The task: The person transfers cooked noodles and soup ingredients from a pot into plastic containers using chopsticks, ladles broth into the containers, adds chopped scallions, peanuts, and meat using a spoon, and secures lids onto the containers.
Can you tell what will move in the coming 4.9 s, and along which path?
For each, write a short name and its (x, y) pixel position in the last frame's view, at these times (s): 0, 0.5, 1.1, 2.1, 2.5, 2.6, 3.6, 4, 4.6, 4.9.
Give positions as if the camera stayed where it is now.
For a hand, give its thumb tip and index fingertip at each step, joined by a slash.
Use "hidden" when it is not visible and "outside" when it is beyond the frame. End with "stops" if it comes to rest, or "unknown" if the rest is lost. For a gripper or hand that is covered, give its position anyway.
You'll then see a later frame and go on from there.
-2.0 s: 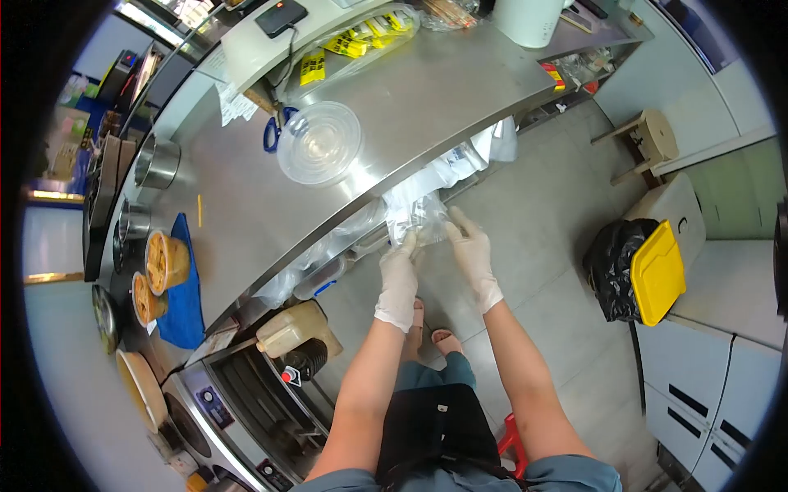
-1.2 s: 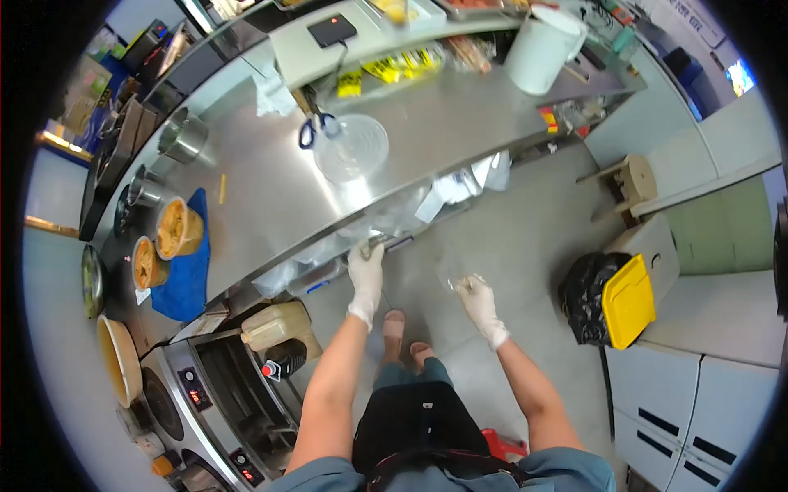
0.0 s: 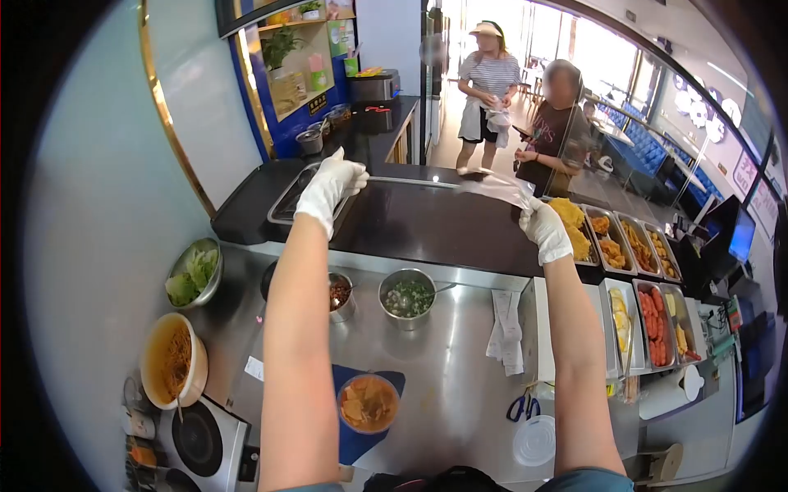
left hand: (364, 169)/(350, 157) (411, 188)/(405, 184) (430, 195)/(428, 198) (371, 209)/(376, 185) (376, 210)/(375, 194) (379, 212)/(378, 197) (388, 210)/(387, 198) (384, 170)/(394, 143) (325, 278)/(327, 266) (351, 441)/(348, 435)
right hand: (525, 194)/(520, 193) (521, 194)/(516, 191) (518, 199)/(516, 197) (453, 179)/(448, 157) (476, 189)/(483, 184) (475, 189)/(482, 186) (483, 172)/(487, 164) (513, 153)/(509, 129) (556, 294)/(550, 283) (488, 376)/(481, 374)

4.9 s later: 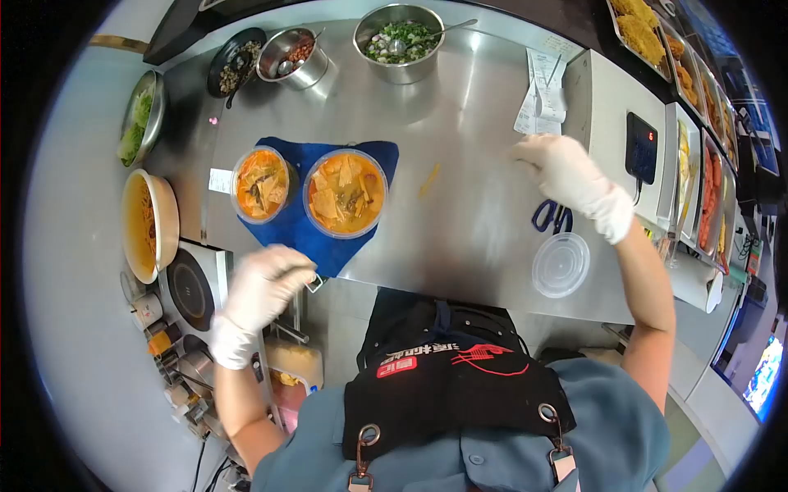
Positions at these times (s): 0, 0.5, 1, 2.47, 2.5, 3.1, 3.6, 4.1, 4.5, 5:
large clear plastic lid: (560, 264) (560, 264) (560, 264) (562, 268) (563, 266) (563, 288) (351, 260) (344, 192) (350, 194) (353, 192)
left hand: (307, 271)/(304, 261) (337, 296)/(336, 292) (350, 321)/(348, 319) (536, 296)/(537, 285) (539, 293)/(540, 282) (520, 283)/(522, 273) (318, 271)/(326, 261) (305, 216)/(311, 208) (307, 212)/(315, 209) (314, 210)/(322, 209)
right hand: (526, 164)/(514, 158) (532, 223)/(527, 220) (450, 343)/(450, 338) (546, 300)/(550, 298) (547, 299)/(551, 298) (551, 332)/(559, 334) (368, 270)/(371, 263) (363, 173)/(369, 156) (377, 167)/(381, 158) (377, 166)/(374, 165)

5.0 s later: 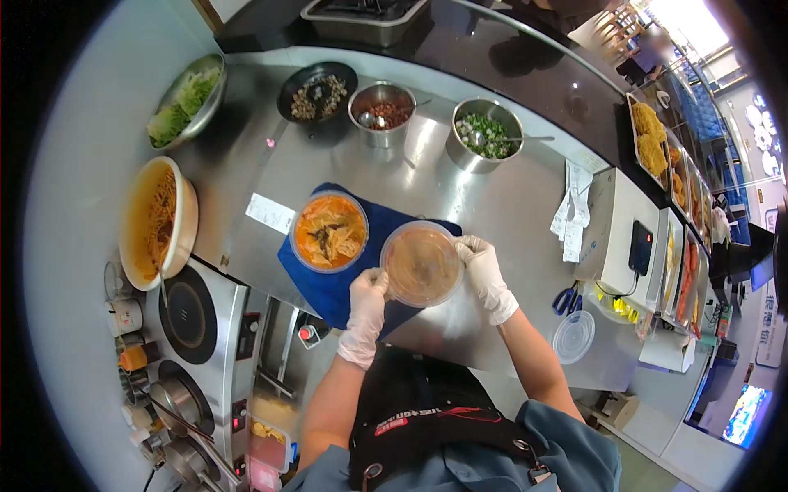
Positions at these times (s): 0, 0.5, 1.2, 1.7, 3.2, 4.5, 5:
large clear plastic lid: (422, 263) (421, 265) (421, 263) (420, 262) (412, 265) (442, 269) (444, 267)
left hand: (383, 272)/(388, 272) (385, 273)/(388, 273) (423, 225)/(417, 227) (410, 213)/(399, 209) (397, 285)/(393, 285) (416, 299)/(439, 238) (416, 300)/(439, 239)
right hand: (457, 245)/(451, 243) (440, 230)/(440, 235) (423, 309)/(440, 235) (422, 310)/(439, 232) (429, 302)/(401, 230) (442, 297)/(441, 294) (456, 286)/(452, 288)

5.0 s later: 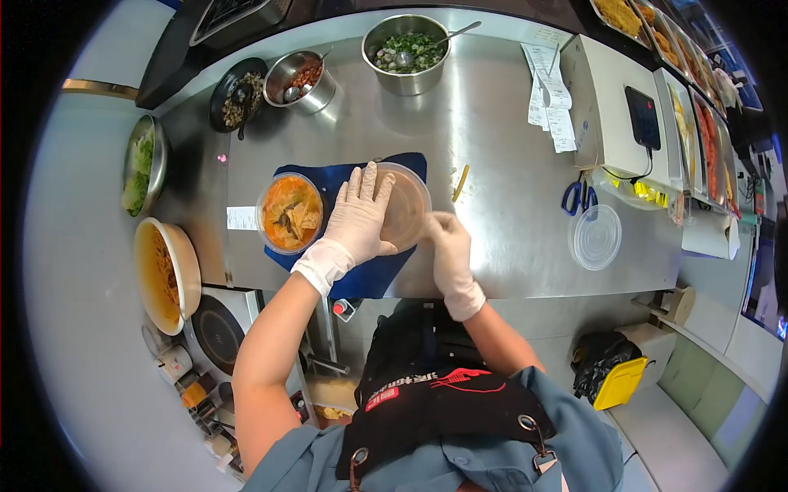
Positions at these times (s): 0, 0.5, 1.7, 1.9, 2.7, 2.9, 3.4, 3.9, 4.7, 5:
large clear plastic lid: (389, 207) (387, 207) (379, 211) (379, 212) (379, 213) (378, 213) (376, 213) (373, 224) (382, 212) (379, 213)
right hand: (423, 219)/(423, 222) (424, 199)/(423, 204) (415, 247)/(389, 229) (416, 247)/(390, 231) (411, 253)/(398, 236) (412, 250)/(401, 234) (412, 255)/(399, 243) (407, 265)/(376, 239) (394, 251)/(365, 207) (393, 247)/(366, 206)

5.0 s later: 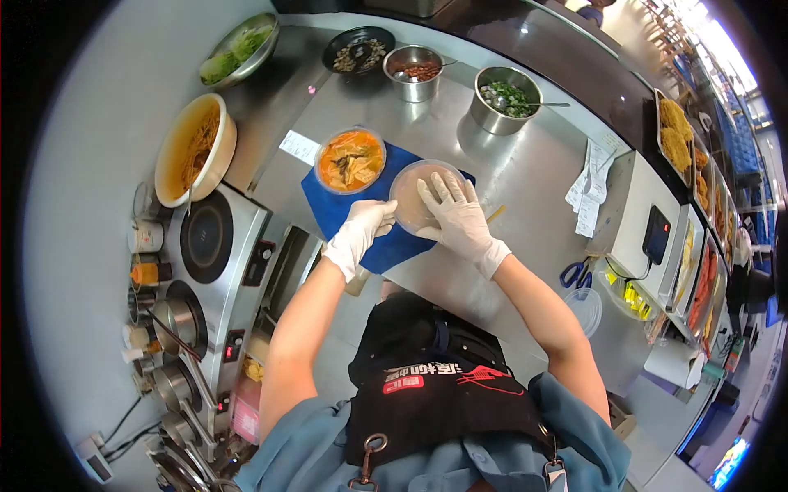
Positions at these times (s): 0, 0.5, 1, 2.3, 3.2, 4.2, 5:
left hand: (397, 203)/(397, 209) (448, 238)/(449, 221) (444, 223)/(442, 209) (402, 196)/(396, 198) (403, 188)/(394, 182) (435, 245)/(434, 242) (435, 245)/(430, 240)
right hand: (425, 229)/(426, 184) (479, 217)/(469, 197) (476, 201)/(479, 179) (457, 186)/(465, 190) (458, 194)/(470, 203) (444, 237)/(444, 231) (448, 243)/(444, 236)

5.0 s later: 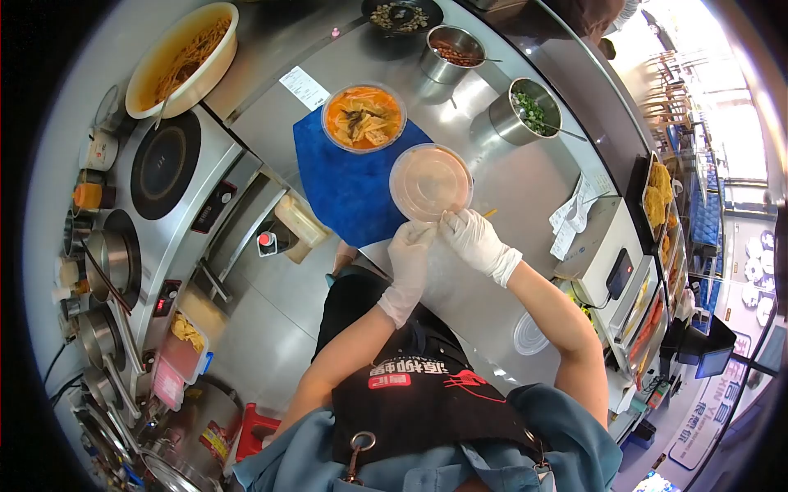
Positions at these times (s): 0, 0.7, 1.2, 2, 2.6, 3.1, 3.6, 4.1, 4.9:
right hand: (450, 234)/(448, 225) (443, 239)/(436, 223) (442, 237)/(435, 224) (443, 239)/(435, 222) (439, 237)/(432, 221) (454, 232)/(444, 221) stops

